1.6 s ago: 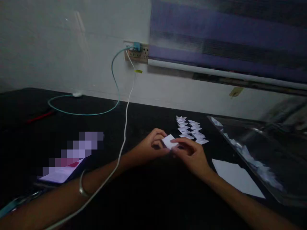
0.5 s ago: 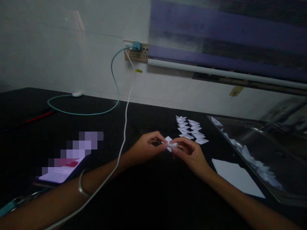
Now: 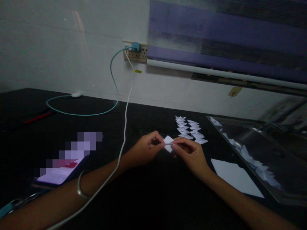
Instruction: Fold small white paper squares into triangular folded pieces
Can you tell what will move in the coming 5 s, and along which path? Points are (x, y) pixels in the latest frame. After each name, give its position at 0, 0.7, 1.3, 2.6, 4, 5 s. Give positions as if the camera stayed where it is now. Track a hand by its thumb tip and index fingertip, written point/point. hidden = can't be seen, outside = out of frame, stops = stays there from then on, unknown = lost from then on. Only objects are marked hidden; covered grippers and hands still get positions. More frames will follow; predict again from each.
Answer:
small folded white paper piece: (168, 144) (168, 147) (167, 150) (170, 141) (168, 143) (167, 151)
left hand: (165, 145)/(162, 146) (165, 145)/(163, 143) (169, 151)/(162, 157) (168, 144)/(167, 143) (167, 145)/(168, 140) (170, 151)/(165, 161)
right hand: (171, 146)/(171, 146) (170, 147)/(175, 143) (168, 150)/(172, 145) (172, 142)/(173, 135) (170, 146)/(173, 143) (170, 150)/(169, 147)

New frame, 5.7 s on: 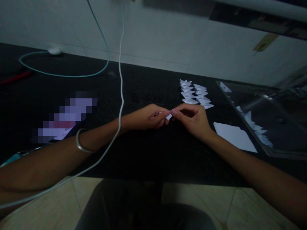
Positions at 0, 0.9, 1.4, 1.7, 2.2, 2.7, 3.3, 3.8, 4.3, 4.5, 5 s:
small folded white paper piece: (168, 116) (168, 98) (173, 108) (172, 107) (169, 108) (167, 107) (166, 106) (168, 104) stops
left hand: (173, 116)/(166, 126) (170, 91)/(170, 111) (175, 102)/(169, 116) (177, 99)/(169, 117) (178, 95)/(167, 114) (174, 96)/(176, 107) (173, 99)/(172, 107) (174, 99)/(174, 108) (170, 97)/(173, 107) (172, 97)/(173, 107) (178, 96)/(175, 107)
right hand: (169, 113)/(171, 116) (170, 93)/(171, 97) (174, 99)/(171, 102) (169, 102)/(168, 99) (167, 104)/(165, 101) (161, 107)/(163, 104) (164, 105)/(165, 102) (166, 101)/(167, 101) (160, 102)/(165, 102) (160, 102)/(164, 103) (169, 97)/(168, 99)

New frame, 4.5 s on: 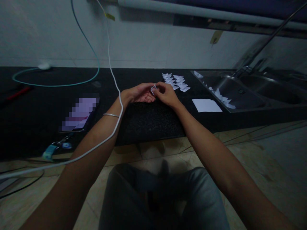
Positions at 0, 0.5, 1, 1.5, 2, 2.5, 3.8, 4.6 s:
small folded white paper piece: (153, 90) (155, 90) (155, 91) (155, 90) (154, 88) (153, 88) (155, 86) (154, 81)
left hand: (157, 84)/(160, 92) (161, 82)/(161, 92) (159, 83)/(155, 94) (157, 86)/(156, 91) (157, 85)/(156, 91) (158, 93)/(156, 95) (157, 84)/(157, 87) (153, 74)/(151, 80)
right hand: (149, 89)/(152, 91) (155, 86)/(155, 88) (156, 89)/(156, 91) (156, 87)/(157, 89) (155, 83)/(156, 85) (155, 88)/(156, 89) (154, 82)/(155, 85) (156, 81)/(158, 85)

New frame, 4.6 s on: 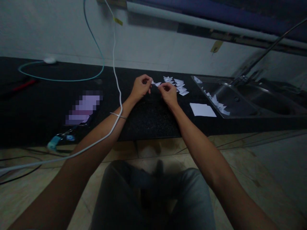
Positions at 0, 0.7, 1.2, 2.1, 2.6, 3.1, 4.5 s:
left hand: (155, 77)/(153, 82) (154, 76)/(154, 81) (155, 79)/(154, 84) (158, 84)/(155, 90) (159, 83)/(155, 90) (159, 83)/(156, 91) (155, 77)/(155, 93)
right hand: (157, 84)/(159, 87) (154, 86)/(155, 89) (152, 88)/(153, 91) (154, 89)/(155, 91) (155, 89)/(156, 93) (155, 88)/(156, 91) (155, 84)/(156, 86)

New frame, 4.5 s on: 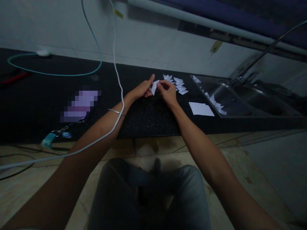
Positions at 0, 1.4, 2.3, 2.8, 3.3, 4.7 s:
small folded white paper piece: (155, 87) hidden (158, 75) stops
left hand: (156, 74)/(155, 91) (154, 77)/(154, 87) (154, 78)/(154, 89) (154, 79)/(154, 89) stops
right hand: (155, 81)/(156, 84) (156, 73)/(157, 75) (200, 115)/(195, 107) (203, 113)/(197, 108) (203, 115)/(199, 108) (200, 113)/(199, 110)

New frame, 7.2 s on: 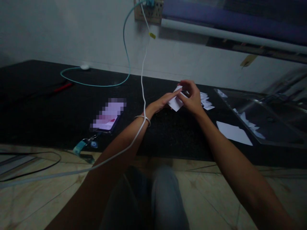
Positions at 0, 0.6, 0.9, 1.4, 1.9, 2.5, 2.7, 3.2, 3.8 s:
right hand: (176, 93)/(179, 83) (180, 92)/(177, 101) (176, 97)/(177, 99) (177, 97)/(177, 102) (177, 97)/(177, 102) (180, 97)/(179, 100) (180, 98)/(179, 100) (179, 99)/(179, 101) (181, 97)/(182, 100)

